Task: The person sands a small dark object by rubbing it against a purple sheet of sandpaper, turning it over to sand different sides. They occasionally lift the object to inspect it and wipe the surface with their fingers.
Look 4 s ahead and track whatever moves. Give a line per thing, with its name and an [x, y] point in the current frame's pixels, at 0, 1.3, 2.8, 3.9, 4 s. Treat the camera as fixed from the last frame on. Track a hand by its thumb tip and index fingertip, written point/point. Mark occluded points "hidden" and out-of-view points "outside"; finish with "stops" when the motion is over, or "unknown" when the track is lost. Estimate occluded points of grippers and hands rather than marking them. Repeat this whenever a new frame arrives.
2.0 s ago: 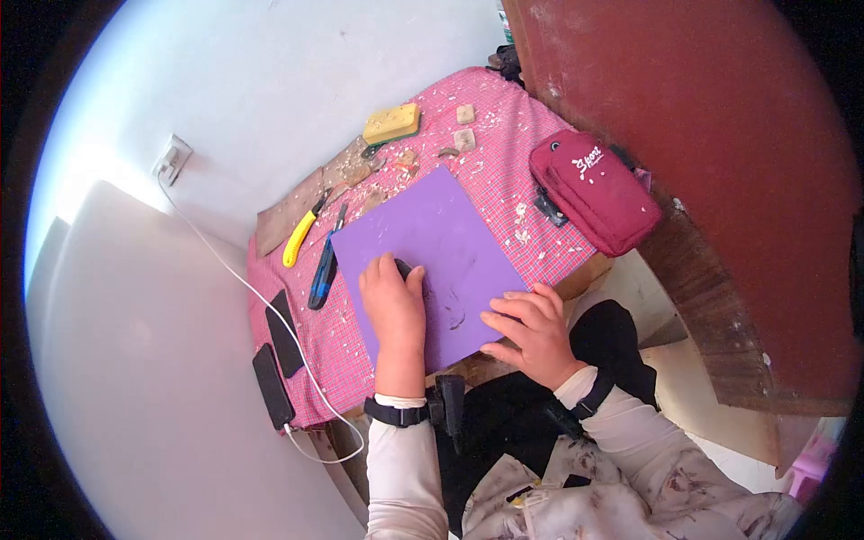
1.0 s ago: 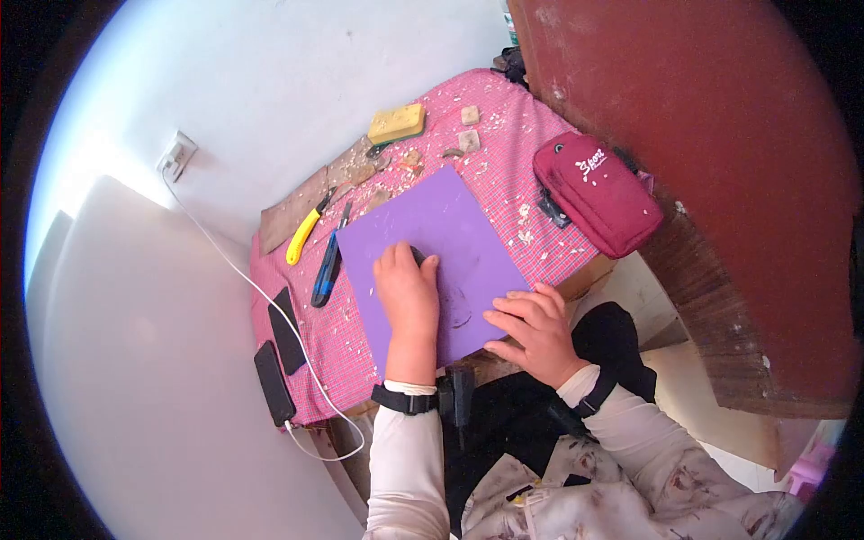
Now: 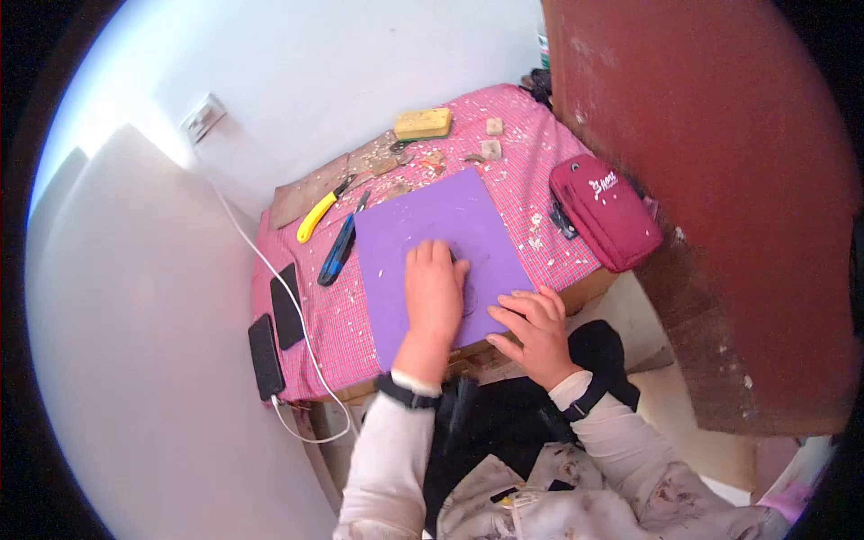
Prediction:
small dark block with pale edges: [450, 256] [428, 245] [442, 214] [434, 196] [431, 204]
left hand: [462, 267]/[444, 250] [375, 286]/[370, 270] [372, 284]/[371, 265] [391, 242]/[392, 218] [393, 242]/[393, 218]
right hand: [490, 340]/[490, 313] [432, 259]/[412, 234] [441, 225]/[436, 209] [435, 209]/[426, 189] [435, 213]/[425, 192]

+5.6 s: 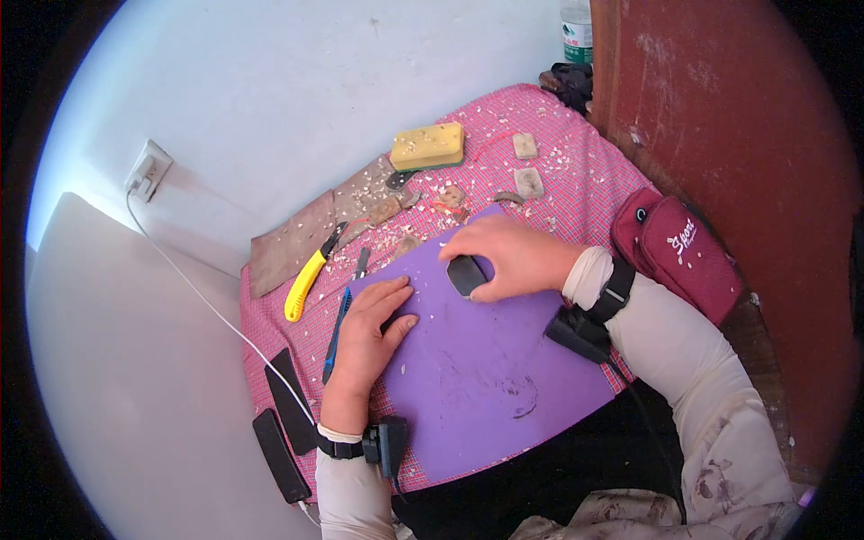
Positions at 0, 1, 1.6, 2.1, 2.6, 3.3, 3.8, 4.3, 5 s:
small dark block with pale edges: [467, 275] [478, 245] [475, 255] [463, 283] [484, 244] [471, 277] [489, 240] [471, 284] [486, 249]
right hand: [476, 288]/[450, 255] [477, 271]/[456, 233] [478, 282]/[454, 242] [471, 292]/[447, 254] [484, 269]/[464, 228] [480, 284]/[455, 248] [487, 263]/[469, 224] [479, 291]/[456, 256] [483, 277]/[462, 239]

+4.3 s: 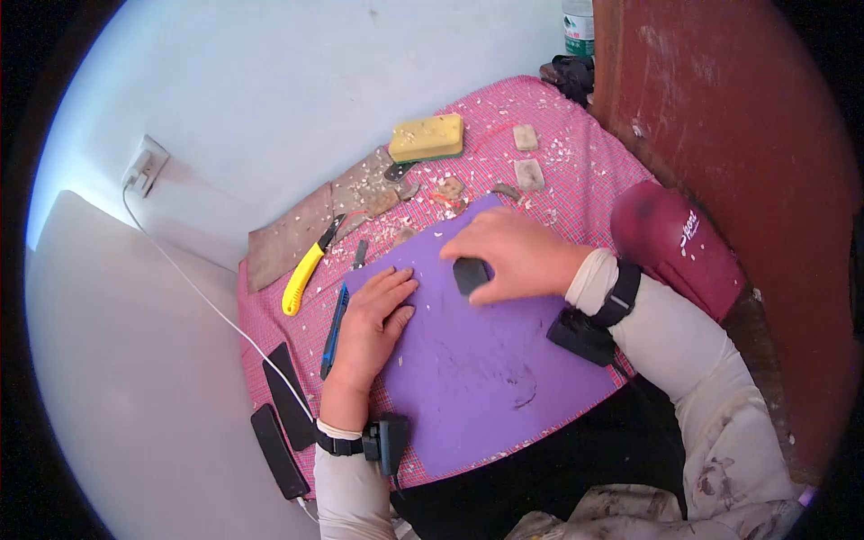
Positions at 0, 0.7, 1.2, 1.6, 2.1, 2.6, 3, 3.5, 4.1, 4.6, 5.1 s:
small dark block with pale edges: [471, 275] [486, 240] [467, 291] [480, 252] [465, 291] [476, 262] [465, 290] [481, 254] [473, 250] [461, 270] [466, 271]
right hand: [479, 283]/[455, 248] [482, 269]/[461, 230] [475, 300]/[445, 267] [479, 282]/[456, 244] [474, 297]/[447, 260] [481, 284]/[455, 245] [477, 301]/[447, 266] [478, 282]/[455, 246] [474, 277]/[453, 233] [471, 295]/[444, 254] [473, 287]/[450, 246]

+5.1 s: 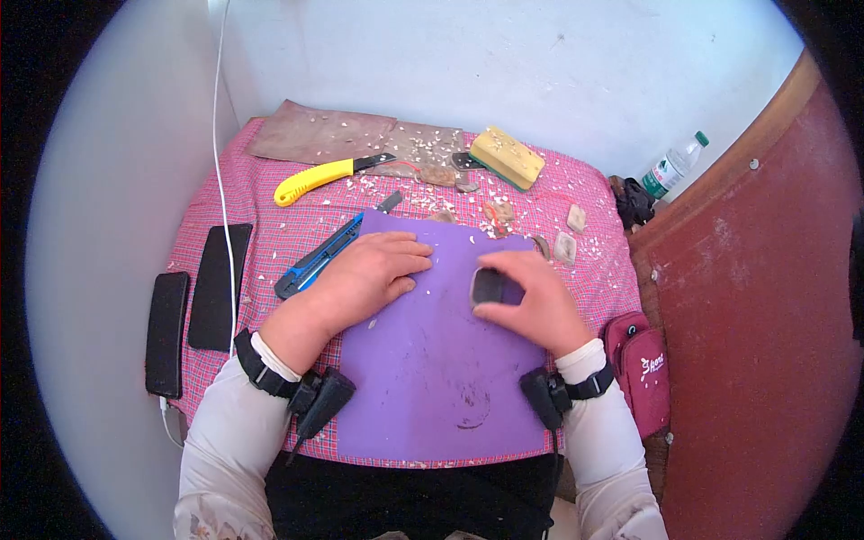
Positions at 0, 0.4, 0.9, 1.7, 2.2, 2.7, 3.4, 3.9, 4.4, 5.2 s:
small dark block with pale edges: [489, 288] [480, 297] [496, 282] [501, 279] [479, 300] [514, 274] [497, 288] [515, 274] [482, 301] [520, 274]
right hand: [485, 304]/[491, 259] [479, 316]/[481, 267] [489, 303]/[497, 255] [486, 311]/[490, 261] [482, 314]/[482, 265] [496, 300]/[504, 256] [490, 305]/[494, 259] [498, 297]/[505, 254] [483, 317]/[482, 270] [503, 297]/[508, 252]

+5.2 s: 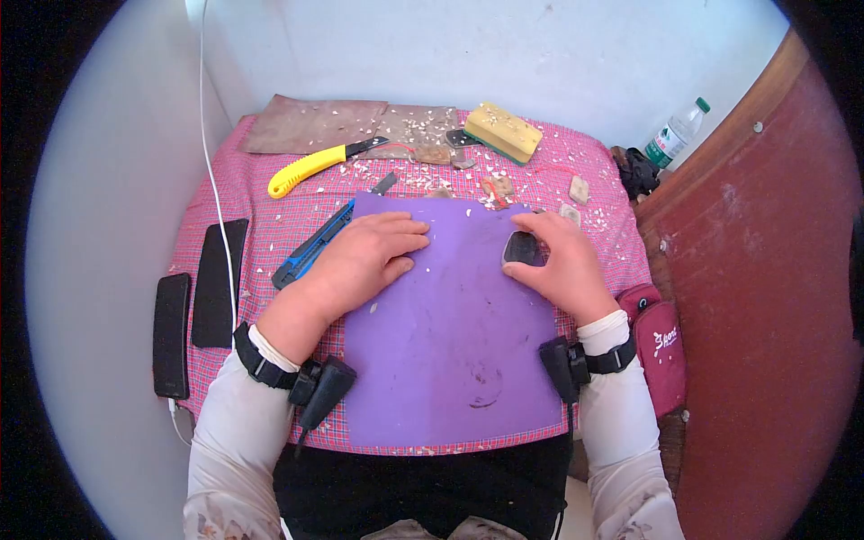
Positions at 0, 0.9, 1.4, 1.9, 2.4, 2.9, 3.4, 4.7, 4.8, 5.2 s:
small dark block with pale edges: [521, 248] [539, 220] [516, 226] [484, 268] [490, 270] [516, 251] [492, 266] [511, 252] [506, 255] [490, 267]
right hand: [505, 273]/[508, 227] [556, 213]/[539, 190] [523, 227]/[524, 197] [485, 291]/[484, 237] [490, 288]/[488, 236] [507, 271]/[514, 222] [490, 289]/[488, 239] [502, 272]/[507, 224] [499, 278]/[503, 230] [490, 283]/[491, 233]

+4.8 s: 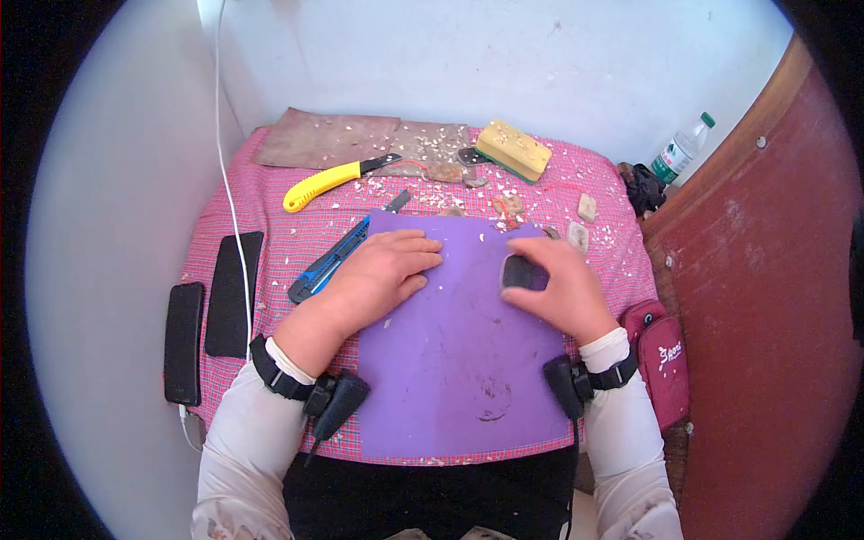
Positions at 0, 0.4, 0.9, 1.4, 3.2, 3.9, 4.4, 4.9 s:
small dark block with pale edges: [517, 273] [501, 284] [520, 269] [490, 296] [524, 270] [520, 277] [516, 279] [511, 284]
right hand: [510, 295]/[514, 248] [501, 300]/[503, 252] [512, 289]/[519, 243] [493, 311]/[490, 260] [515, 291]/[524, 245] [515, 296]/[522, 246] [509, 302]/[509, 255] [506, 306]/[504, 260]

